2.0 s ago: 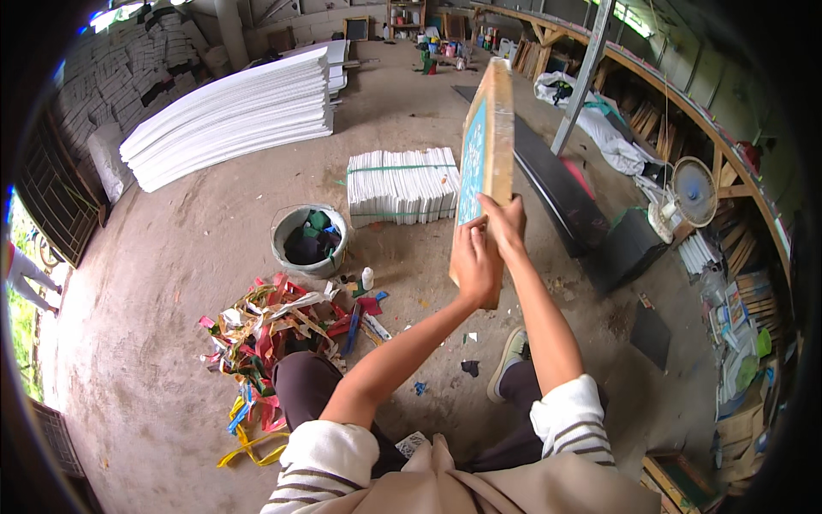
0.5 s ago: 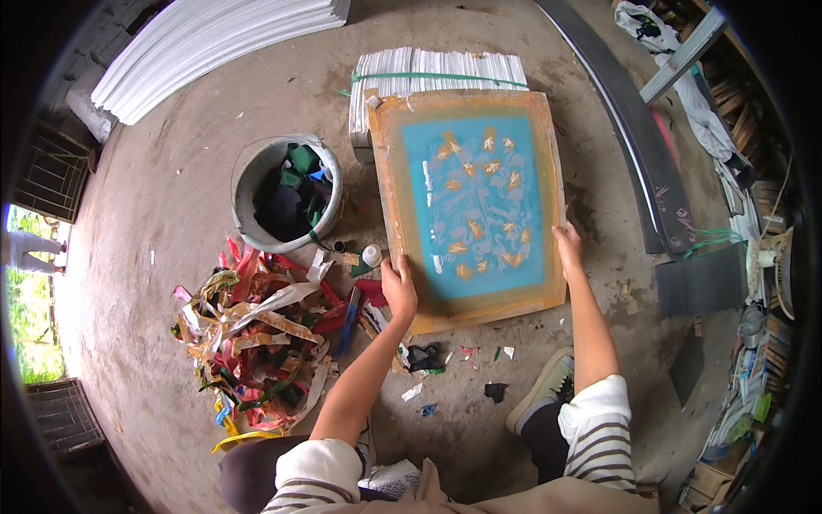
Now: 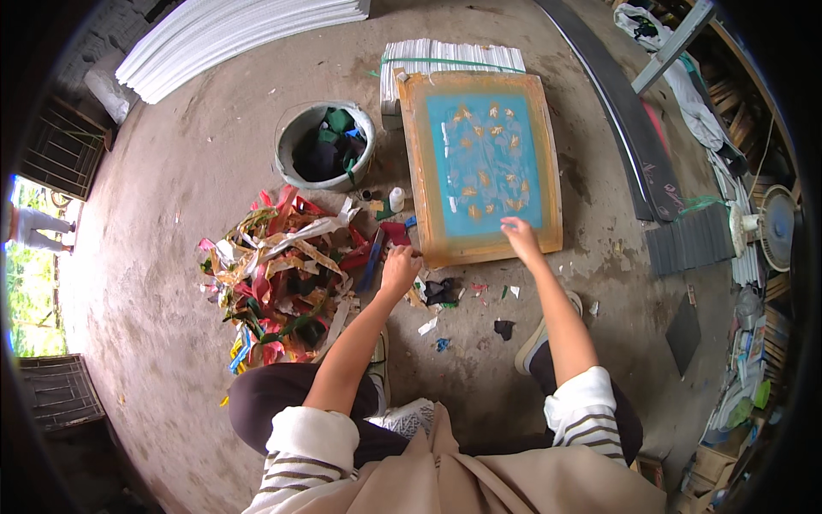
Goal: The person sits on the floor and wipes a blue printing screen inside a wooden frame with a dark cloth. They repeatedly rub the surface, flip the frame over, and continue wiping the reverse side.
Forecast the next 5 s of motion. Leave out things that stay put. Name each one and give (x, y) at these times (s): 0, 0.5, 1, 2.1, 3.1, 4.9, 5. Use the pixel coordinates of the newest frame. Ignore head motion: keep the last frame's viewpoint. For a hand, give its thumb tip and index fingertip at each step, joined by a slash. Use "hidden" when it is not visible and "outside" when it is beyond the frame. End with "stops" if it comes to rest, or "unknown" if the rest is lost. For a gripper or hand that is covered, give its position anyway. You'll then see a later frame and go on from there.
small dark cloth: (441, 292) (448, 273) (429, 259) (500, 203) (452, 185) (454, 230) (454, 227)
small white plastic bottle: (397, 199) (397, 199) (397, 199) (397, 199) (419, 203) hidden hidden
left hand: (427, 259)/(423, 249) (444, 279)/(440, 272) (427, 257)/(425, 247) (401, 231)/(392, 218) (425, 210)/(412, 198) (421, 214)/(402, 193) (422, 216)/(405, 194)
right hand: (504, 224)/(506, 219) (490, 276)/(490, 271) (468, 266)/(470, 259) (501, 204)/(503, 185) (456, 194)/(450, 188) (466, 265)/(452, 235) (468, 252)/(452, 225)

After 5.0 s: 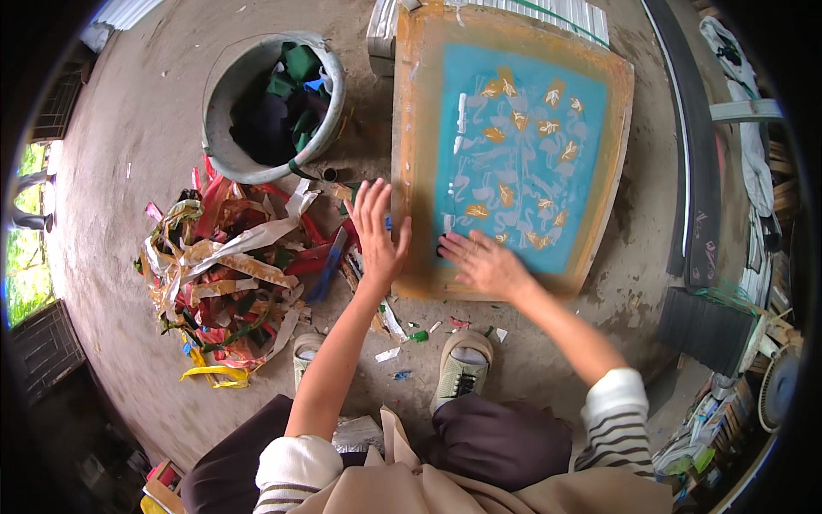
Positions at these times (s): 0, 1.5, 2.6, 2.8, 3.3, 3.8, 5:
small dark cloth: (443, 248) (492, 246) (498, 227) hidden hidden hidden hidden
left hand: (403, 215)/(383, 184) (404, 210)/(396, 178) (401, 212)/(394, 181) (402, 212)/(393, 181) (386, 205)/(387, 176) (388, 197)/(384, 173) (398, 198)/(393, 173)
right hand: (456, 270)/(443, 234) (497, 263)/(491, 236) (498, 239)/(499, 209) (508, 173)/(510, 141) (484, 224)/(474, 197) (489, 149)/(485, 117) (476, 80)/(468, 48)

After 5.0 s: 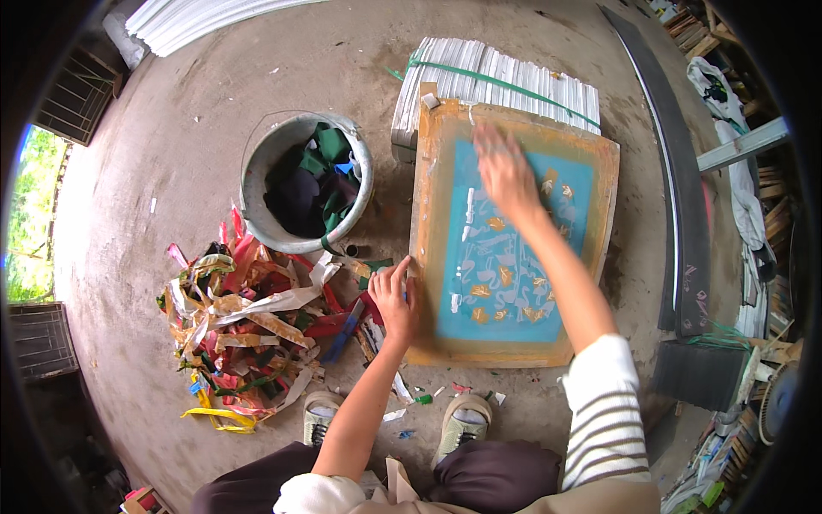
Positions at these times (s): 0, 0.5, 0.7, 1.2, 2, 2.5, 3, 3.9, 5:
small dark cloth: hidden hidden (449, 129) (451, 129) (453, 128) (452, 127) (422, 137) (588, 171) (586, 196)
left hand: (413, 278)/(409, 256) (404, 278)/(404, 264) (412, 275)/(412, 262) (407, 284)/(405, 269) (430, 109)/(425, 88) (434, 120)/(428, 115) (414, 142)/(407, 117) (461, 161)/(463, 125) (472, 174)/(475, 133)
right hand: (484, 174)/(479, 145) (446, 251)/(423, 229) (444, 148)/(442, 114) (458, 251)/(445, 223) (451, 140)/(452, 105) (453, 142)/(454, 106) (437, 159)/(425, 132) (572, 171)/(590, 153) (582, 207)/(596, 185)

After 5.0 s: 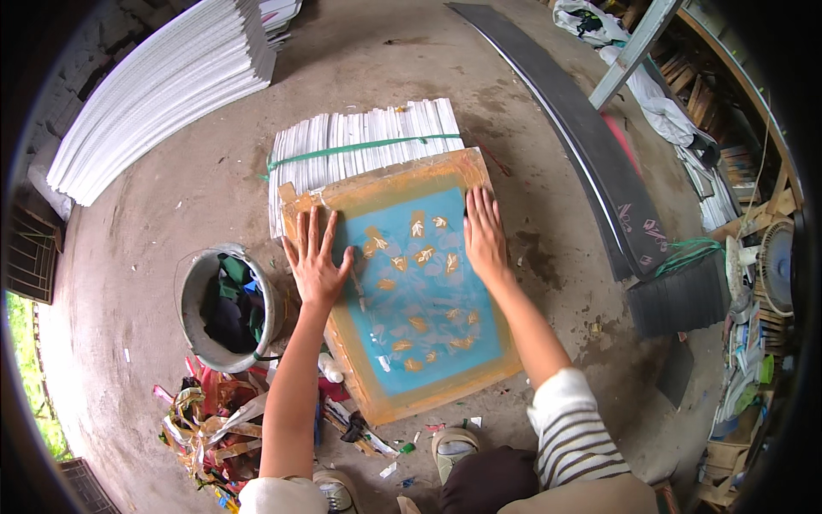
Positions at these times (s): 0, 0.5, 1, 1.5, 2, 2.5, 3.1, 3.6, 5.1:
small dark cloth: (469, 209) (458, 179) hidden hidden hidden hidden hidden (386, 369) (432, 286)
left hand: (352, 246)/(336, 209) (360, 248)/(344, 210) (364, 263)/(347, 224) (353, 277)/(349, 244) (370, 286)/(349, 247) (360, 302)/(352, 269) (357, 371)/(359, 337) (345, 371)/(338, 346) (339, 356)/(329, 339)
right hand: (469, 221)/(474, 193) (453, 191)/(462, 164) (444, 251)/(437, 228) (410, 245)/(402, 221) (435, 267)/(426, 243) (399, 301)/(382, 284) (420, 380)/(403, 377) (391, 364)/(385, 355) (437, 291)/(433, 278)

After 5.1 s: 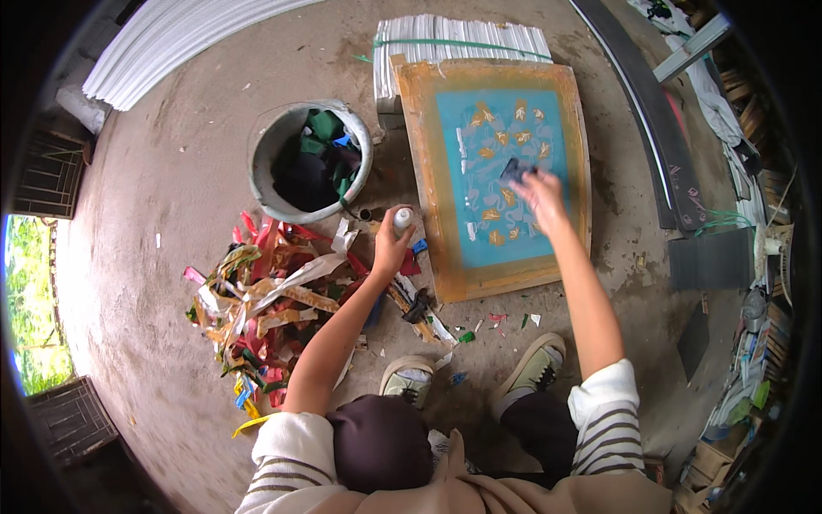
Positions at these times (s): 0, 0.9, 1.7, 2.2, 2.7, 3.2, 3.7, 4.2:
small dark cloth: (516, 171) hidden hidden (523, 120) (533, 120) hidden hidden hidden
left hand: (413, 227)/(405, 209) (428, 185)/(407, 146) (445, 175)/(424, 139) (448, 178)/(429, 140) unknown
right hand: (522, 175)/(518, 165) (492, 225)/(500, 195) (500, 195)/(500, 170) (503, 141)/(507, 118) (510, 136)/(515, 116) (493, 132)/(498, 109) (492, 199)/(486, 173) (511, 222)/(504, 203)

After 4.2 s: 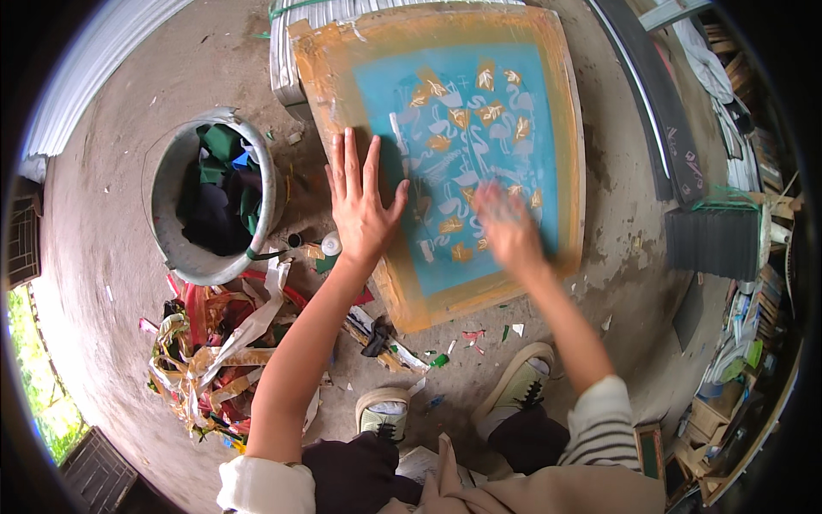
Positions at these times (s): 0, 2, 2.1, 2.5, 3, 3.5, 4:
small dark cloth: hidden (491, 255) (490, 254) (487, 234) (505, 187) (481, 262) (487, 190)
right hand: (482, 223)/(472, 200) (494, 259)/(494, 251) (492, 258)/(494, 250) (494, 236)/(492, 233) (509, 195)/(507, 190) (481, 262)/(484, 256) (485, 206)/(483, 201)

